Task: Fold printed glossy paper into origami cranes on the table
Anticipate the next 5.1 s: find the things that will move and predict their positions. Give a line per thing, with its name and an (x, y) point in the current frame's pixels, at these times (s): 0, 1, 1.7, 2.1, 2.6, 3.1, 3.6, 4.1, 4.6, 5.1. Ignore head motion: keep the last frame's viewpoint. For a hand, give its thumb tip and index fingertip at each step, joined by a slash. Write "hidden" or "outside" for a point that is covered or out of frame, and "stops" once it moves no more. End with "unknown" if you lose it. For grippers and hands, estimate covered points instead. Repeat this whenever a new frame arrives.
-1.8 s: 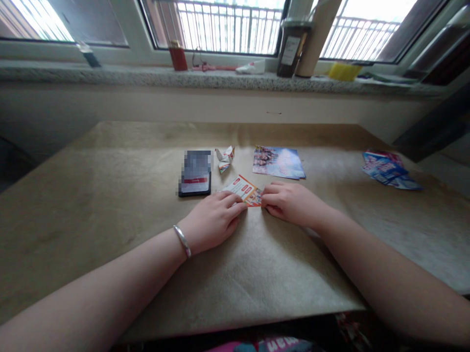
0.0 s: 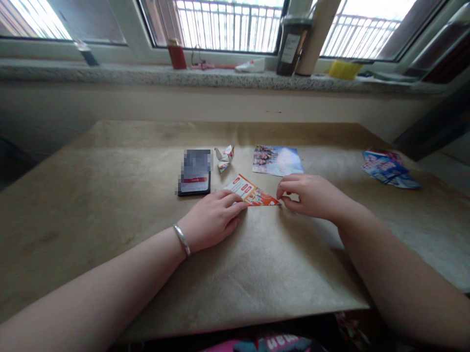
left hand: (241, 218)/(249, 208) (244, 216)/(249, 208) (238, 206)/(237, 208) (233, 206)/(233, 207) (226, 208)/(226, 210) (228, 209)/(228, 209) (239, 216)/(247, 210) (241, 213)/(239, 211) (237, 211)/(233, 213) (225, 213)/(224, 216)
right hand: (285, 199)/(279, 202) (257, 206)/(251, 208) (257, 206)/(254, 210) (259, 206)/(256, 211) (259, 206)/(255, 211) (264, 206)/(261, 210) (260, 205)/(255, 208) stops

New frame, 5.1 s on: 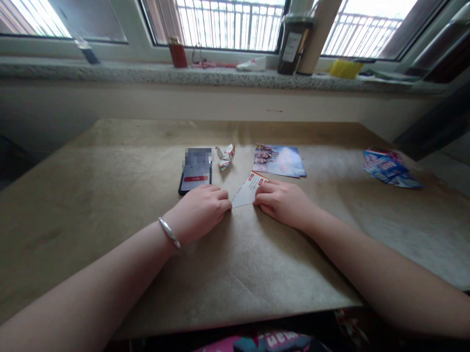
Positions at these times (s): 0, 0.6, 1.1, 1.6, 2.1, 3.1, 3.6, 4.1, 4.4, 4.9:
printed glossy paper square: (249, 192) (249, 192) (244, 200) (247, 198) (243, 200) (244, 198) (244, 197) (249, 195) (253, 196) (259, 195)
left hand: (227, 210)/(226, 213) (221, 209)/(223, 212) (230, 210)/(235, 200) (233, 220)/(243, 214) (231, 214)/(233, 215) (239, 212)/(242, 211) (236, 207)/(232, 208) (235, 212)/(236, 213) (235, 213)/(236, 215) (237, 218)/(243, 212)
right hand: (260, 203)/(259, 207) (260, 203)/(259, 206) (258, 200)/(253, 204) (255, 215)/(249, 193) (262, 211)/(250, 198) (257, 218)/(252, 203) (254, 212)/(256, 213) (260, 201)/(262, 205) (266, 191)/(268, 196) (278, 182)/(282, 189)

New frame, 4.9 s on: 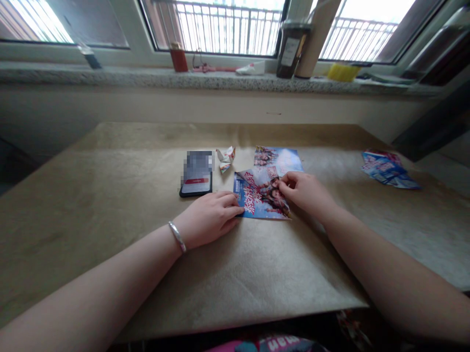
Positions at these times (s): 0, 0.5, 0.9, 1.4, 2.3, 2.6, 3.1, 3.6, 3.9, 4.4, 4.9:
printed glossy paper square: (260, 197) (259, 199) (257, 200) (252, 206) (249, 202) (249, 201) (252, 211) (249, 217) stops
left hand: (239, 219)/(245, 214) (239, 221)/(241, 215) (241, 220)/(248, 211) (242, 225)/(244, 211) (241, 218)/(244, 209) (241, 219)/(246, 207) (241, 223)/(247, 206) (236, 216)/(246, 201) (238, 215)/(248, 210) (237, 213)/(244, 210) (238, 212)/(245, 206)
right hand: (279, 184)/(282, 191) (279, 190)/(283, 196) (278, 192)/(284, 197) (267, 206)/(258, 208) (272, 232)/(258, 215) (272, 214)/(269, 219) (278, 210)/(276, 212) (262, 202)/(256, 202) (260, 204)/(253, 205) (260, 212)/(252, 205) (256, 209)/(246, 199)

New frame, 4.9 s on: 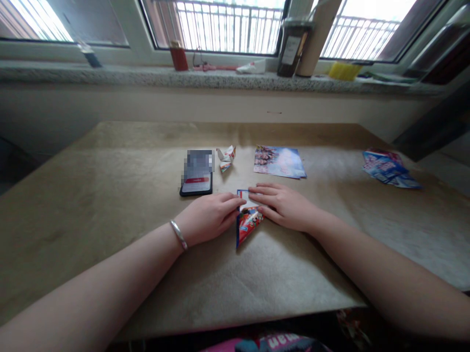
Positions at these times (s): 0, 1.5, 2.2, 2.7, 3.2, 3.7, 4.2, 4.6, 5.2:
printed glossy paper square: (248, 214) (249, 213) (249, 210) (250, 210) (251, 210) (251, 208) (249, 199) stops
left hand: (238, 212)/(246, 206) (245, 213)/(245, 207) (244, 215)/(247, 202) (244, 216)/(250, 203) (244, 216)/(249, 203) (242, 212)/(249, 204) (244, 222)/(253, 215) (239, 214)/(248, 212) (238, 216)/(248, 215)
right hand: (257, 209)/(247, 198) (256, 213)/(247, 195) (258, 209)/(257, 211) (262, 212)/(262, 212) (268, 213)/(266, 215) (268, 214)/(265, 217) (261, 210)/(259, 212) (254, 212)/(252, 212) (257, 211)/(251, 214)

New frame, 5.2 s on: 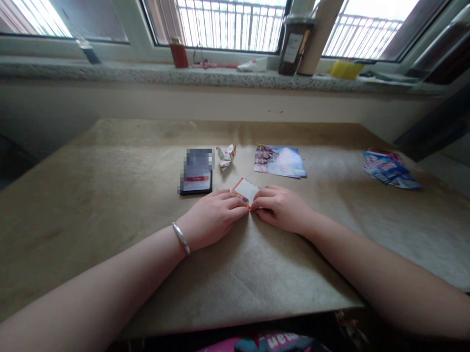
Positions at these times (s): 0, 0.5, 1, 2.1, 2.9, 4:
right hand: (257, 210)/(251, 213) (257, 210)/(252, 211) (255, 208)/(247, 198) (255, 207)/(245, 190) (260, 210)/(253, 211) (262, 210)/(264, 216)

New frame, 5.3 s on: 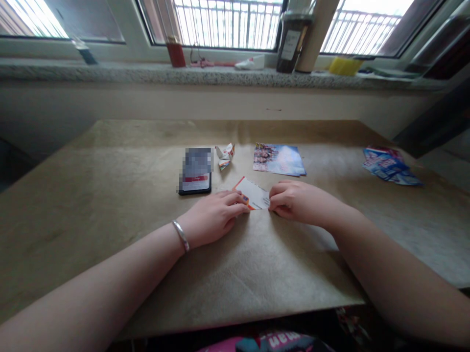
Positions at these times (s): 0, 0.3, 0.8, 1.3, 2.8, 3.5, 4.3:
left hand: (235, 215)/(250, 213) (234, 215)/(250, 213) (234, 215)/(250, 213) (234, 215)/(250, 214) (233, 214)/(250, 213) (242, 215)/(250, 212) (237, 211)/(237, 214)
right hand: (277, 207)/(273, 215) (281, 207)/(280, 215) (288, 207)/(284, 215) (292, 205)/(290, 212) (264, 211)/(255, 212) (258, 209)/(253, 214) (259, 209)/(252, 214)

